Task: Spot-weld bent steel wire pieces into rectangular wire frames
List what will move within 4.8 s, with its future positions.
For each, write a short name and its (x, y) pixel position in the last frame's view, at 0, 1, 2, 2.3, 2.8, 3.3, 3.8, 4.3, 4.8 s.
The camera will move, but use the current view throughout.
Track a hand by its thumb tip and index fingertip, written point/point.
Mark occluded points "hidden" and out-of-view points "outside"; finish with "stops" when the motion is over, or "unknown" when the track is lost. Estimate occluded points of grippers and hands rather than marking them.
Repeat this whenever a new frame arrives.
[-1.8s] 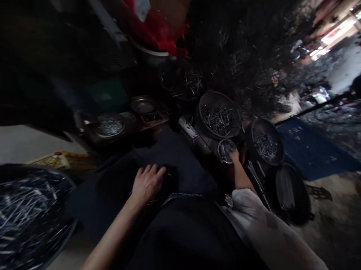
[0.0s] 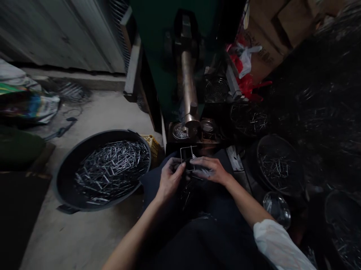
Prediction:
bent steel wire frame: (187, 156) (185, 149) (180, 128) (172, 131) hidden hidden hidden hidden hidden
bunch of short straight steel wires: (199, 171) (200, 162) (204, 138) (219, 151) (226, 166) (223, 171) (214, 173) (216, 174) (217, 178)
left hand: (187, 163)/(183, 165) (184, 155)/(181, 157) (180, 130)/(177, 132) (169, 134)/(166, 136) (190, 174)/(188, 174) unknown
right hand: (195, 175)/(190, 164) (194, 166)/(189, 155) (193, 137)/(194, 138) (210, 152)/(209, 149) (218, 171)/(221, 163) (215, 175)/(221, 166) (209, 176)/(211, 173) (211, 177)/(213, 171) (211, 178)/(216, 178)

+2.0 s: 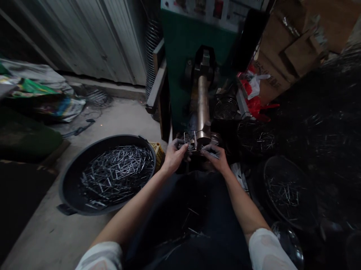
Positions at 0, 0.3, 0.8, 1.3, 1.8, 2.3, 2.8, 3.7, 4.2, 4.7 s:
bent steel wire frame: (190, 141) (182, 143) hidden hidden hidden hidden hidden hidden hidden hidden
bent steel wire frame: hidden hidden hidden hidden hidden hidden (187, 190) (189, 178) (192, 172) (192, 164)
bunch of short straight steel wires: (212, 153) (226, 168) (231, 185) (228, 189) (218, 190) (221, 191) (222, 196) (208, 190) (205, 182) (205, 176)
left hand: (190, 143)/(186, 144) (179, 146)/(175, 147) (194, 188)/(191, 187) unknown
right hand: (201, 151)/(201, 152) (217, 168)/(215, 164) (223, 189)/(226, 180) (219, 192)/(226, 183) (213, 193)/(215, 190) (215, 195)/(217, 188) (215, 195)/(220, 196) (203, 195)/(198, 191) (200, 188)/(193, 179) (201, 181)/(194, 173)

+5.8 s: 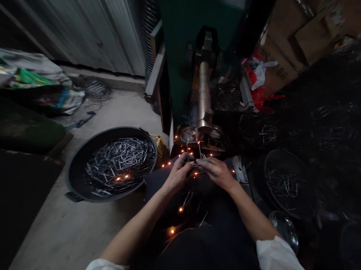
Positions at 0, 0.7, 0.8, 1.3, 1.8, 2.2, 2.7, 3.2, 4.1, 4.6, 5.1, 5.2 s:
bent steel wire frame: (193, 153) (188, 132) (189, 133) (144, 151) hidden hidden hidden hidden hidden hidden hidden hidden
bent steel wire frame: hidden hidden hidden hidden hidden (196, 164) (192, 162) (194, 159) (193, 154) (193, 150) (190, 131) (191, 133)
bunch of short straight steel wires: (206, 165) (223, 166) (223, 166) (232, 169) (233, 173) (222, 176) (209, 170) (206, 165) (207, 164) (210, 158) (212, 145) (213, 144)
left hand: (196, 162)/(193, 161) (194, 139)/(189, 138) (194, 139)/(188, 138) (152, 159)/(148, 158) (191, 175)/(189, 175) (197, 173)/(197, 173) (190, 170)/(188, 167) (193, 168)/(190, 164) (192, 161)/(190, 159) (193, 152)/(190, 150) (192, 137)/(188, 136) (192, 137)/(188, 136)
right hand: (204, 168)/(195, 160) (219, 164)/(216, 162) (219, 164)/(217, 162) (228, 170)/(228, 166) (228, 170)/(228, 171) (227, 182)/(219, 173) (202, 178)/(199, 166) (200, 175)/(196, 164) (200, 170)/(195, 159) (202, 158)/(203, 149) (204, 141)/(203, 142) (205, 141)/(203, 142)

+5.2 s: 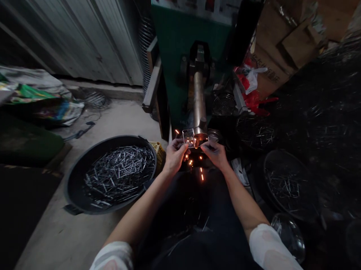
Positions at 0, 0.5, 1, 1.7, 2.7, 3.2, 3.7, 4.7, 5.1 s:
bent steel wire frame: hidden hidden hidden hidden (194, 175) (193, 166) (193, 161) (192, 159) (192, 156)
bunch of short straight steel wires: (210, 149) (231, 183) (226, 187) (230, 186) (210, 194) (207, 179) (207, 174) (206, 172) (209, 160)
left hand: (189, 142)/(186, 142) (136, 159)/(134, 162) (192, 209)/(190, 207) (179, 212)/(182, 197) (191, 183)/(187, 180) (193, 176)/(189, 175) (192, 171)/(189, 170) (190, 168)/(188, 166) (190, 155)/(187, 156)
right hand: (202, 146)/(201, 147) (225, 182)/(221, 183) (221, 186)/(221, 187) (225, 185)/(224, 184) (203, 199)/(199, 187) (200, 181)/(197, 169) (200, 178)/(196, 165) (198, 174)/(194, 162) (199, 160)/(202, 156)

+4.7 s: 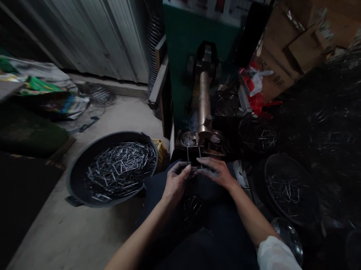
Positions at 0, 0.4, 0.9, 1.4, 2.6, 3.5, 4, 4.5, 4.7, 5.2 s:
bent steel wire frame: (194, 157) (195, 154) (193, 135) (150, 137) hidden hidden hidden hidden hidden hidden
bent steel wire frame: hidden hidden hidden hidden hidden hidden (187, 167) (196, 165) (196, 164) (194, 159)
bunch of short straight steel wires: (208, 170) (211, 159) (214, 147) (228, 164) (227, 171) (226, 171) (209, 181) (208, 180) (208, 179) (207, 173)
left hand: (192, 166)/(190, 164) (193, 153)/(190, 154) (193, 141)/(189, 142) (142, 150)/(143, 154) (189, 195)/(190, 195) (184, 209)/(184, 211) (184, 169)/(182, 170) (196, 173)/(193, 159) (195, 170)/(193, 157) (194, 165)/(192, 152)
right hand: (200, 172)/(197, 160) (202, 158)/(204, 155) (204, 145)/(204, 147) (221, 165)/(222, 163) (222, 169)/(223, 165) (222, 170)/(220, 167) (206, 187)/(202, 179) (203, 184)/(198, 174) (201, 182)/(196, 173) (200, 176)/(196, 168)

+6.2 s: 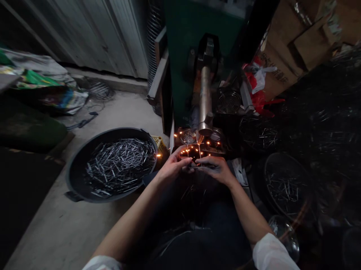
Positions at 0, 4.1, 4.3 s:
bunch of short straight steel wires: (208, 165) (254, 193) (222, 194)
right hand: (199, 171)/(196, 162) (250, 190)/(245, 186) (215, 197)/(213, 184)

